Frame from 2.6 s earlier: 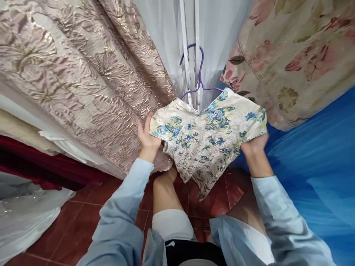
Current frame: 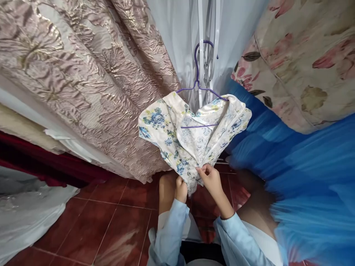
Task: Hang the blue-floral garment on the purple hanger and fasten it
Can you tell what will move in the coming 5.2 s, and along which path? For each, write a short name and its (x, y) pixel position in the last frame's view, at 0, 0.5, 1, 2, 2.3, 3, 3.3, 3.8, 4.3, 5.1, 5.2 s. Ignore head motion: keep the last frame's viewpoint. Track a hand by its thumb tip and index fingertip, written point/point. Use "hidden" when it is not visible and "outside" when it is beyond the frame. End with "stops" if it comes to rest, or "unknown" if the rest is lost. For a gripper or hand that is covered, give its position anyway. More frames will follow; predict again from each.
white top with blue floral print: (193, 144) (198, 139) (198, 141) (201, 138) (201, 138) (204, 137) (210, 133) (208, 134) (202, 138) (206, 137) (206, 137)
right hand: (198, 168)/(201, 173) (201, 176)/(204, 184) (202, 177)/(202, 174) (203, 177)/(204, 177) (205, 178)/(205, 178) (205, 178)/(206, 178) (209, 176)/(210, 176) (207, 149)/(205, 149) (199, 109)/(198, 113) (218, 90)/(213, 92) (219, 91)/(213, 93)

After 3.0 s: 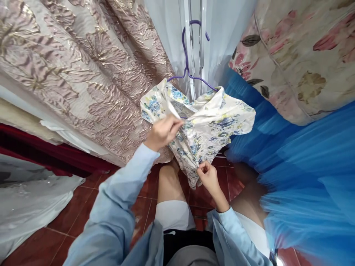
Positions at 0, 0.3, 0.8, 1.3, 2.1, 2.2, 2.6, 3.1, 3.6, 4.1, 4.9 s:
white top with blue floral print: (197, 129) (202, 125) (198, 125) (192, 130) (196, 129) (197, 129) (198, 131) (206, 141) (200, 138) (214, 163) (205, 149)
left hand: (184, 127)/(182, 126) (185, 79)/(180, 79) (186, 101)/(183, 100) (186, 106)/(186, 107) (194, 138)/(192, 137) (193, 137)/(191, 136) (149, 91)/(152, 94) (186, 133)/(186, 132) (216, 155)/(224, 137) (209, 151)/(209, 128) (184, 158)/(186, 162)
right hand: (198, 170)/(199, 170) (202, 168)/(203, 168) (197, 141)/(197, 141) (186, 99)/(188, 103) (204, 76)/(200, 80) (205, 77)/(201, 81) (250, 78)/(242, 86) (237, 100)/(233, 106) (207, 157)/(211, 129) (225, 141)/(223, 135) (222, 99)/(224, 112)

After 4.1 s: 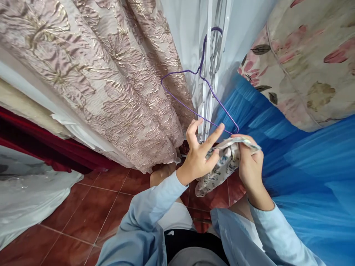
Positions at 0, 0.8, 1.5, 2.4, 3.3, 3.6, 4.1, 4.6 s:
white top with blue floral print: (223, 164) (213, 151) (203, 131) (204, 132) (192, 132) (192, 126) (209, 128) (214, 122)
purple wire hanger: (197, 85) (197, 85) (197, 85) (199, 85) (200, 80) (201, 81) (202, 84) (200, 67)
left hand: (219, 152)/(223, 130) (191, 158)/(192, 163) (163, 109)/(165, 111) (153, 104)/(152, 106) (132, 93)/(132, 94) unknown
right hand: (235, 144)/(232, 138) (234, 103)/(234, 115) (236, 105)/(242, 113) unknown

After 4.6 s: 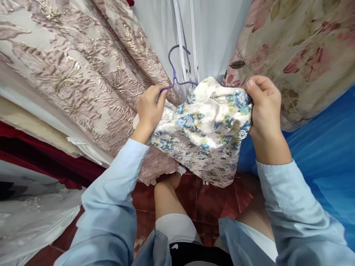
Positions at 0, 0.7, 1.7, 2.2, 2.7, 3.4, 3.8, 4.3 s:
white top with blue floral print: (200, 132) (153, 181) (184, 149) (192, 156) (208, 146) (211, 148) (206, 141) (206, 136)
purple wire hanger: (177, 90) (171, 134) (191, 98) (197, 108) (199, 105) stops
left hand: (166, 92)/(166, 94) (205, 103)/(198, 135) (198, 78)/(203, 94) (185, 117)/(204, 119) (169, 181)/(172, 176) (202, 167)/(199, 171) (207, 186)/(202, 193) (207, 182)/(203, 178)
right hand: (243, 83)/(245, 87) (224, 192)/(222, 176) (244, 203)/(238, 195) (228, 193)/(234, 176) unknown

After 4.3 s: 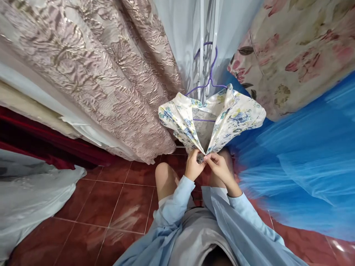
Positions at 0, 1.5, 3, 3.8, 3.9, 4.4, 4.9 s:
white top with blue floral print: (208, 122) (208, 128) (220, 120) (225, 114) (224, 115) (219, 130) (209, 161)
left hand: (206, 159)/(203, 156) (204, 112)/(206, 108) unknown
right hand: (205, 157)/(205, 163) (206, 109)/(206, 118) (208, 143)/(209, 147) (229, 107)/(244, 93) (229, 107)/(245, 92) (231, 122)/(231, 127) (213, 161)/(211, 159)

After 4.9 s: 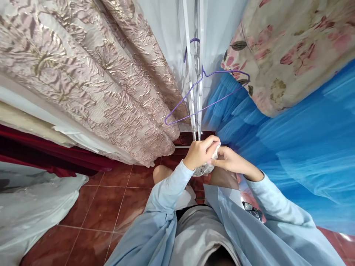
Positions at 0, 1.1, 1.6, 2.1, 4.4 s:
white top with blue floral print: (206, 163) (219, 127) (211, 129) (198, 129) (189, 127)
purple wire hanger: (205, 87) (205, 87) (201, 88) (197, 88) (194, 91)
left hand: (217, 144)/(218, 144) (187, 128)/(185, 136) (173, 118)/(174, 121) (157, 101)/(157, 105) (138, 99)/(154, 103)
right hand: (210, 162)/(209, 160) (255, 86)/(255, 92) unknown

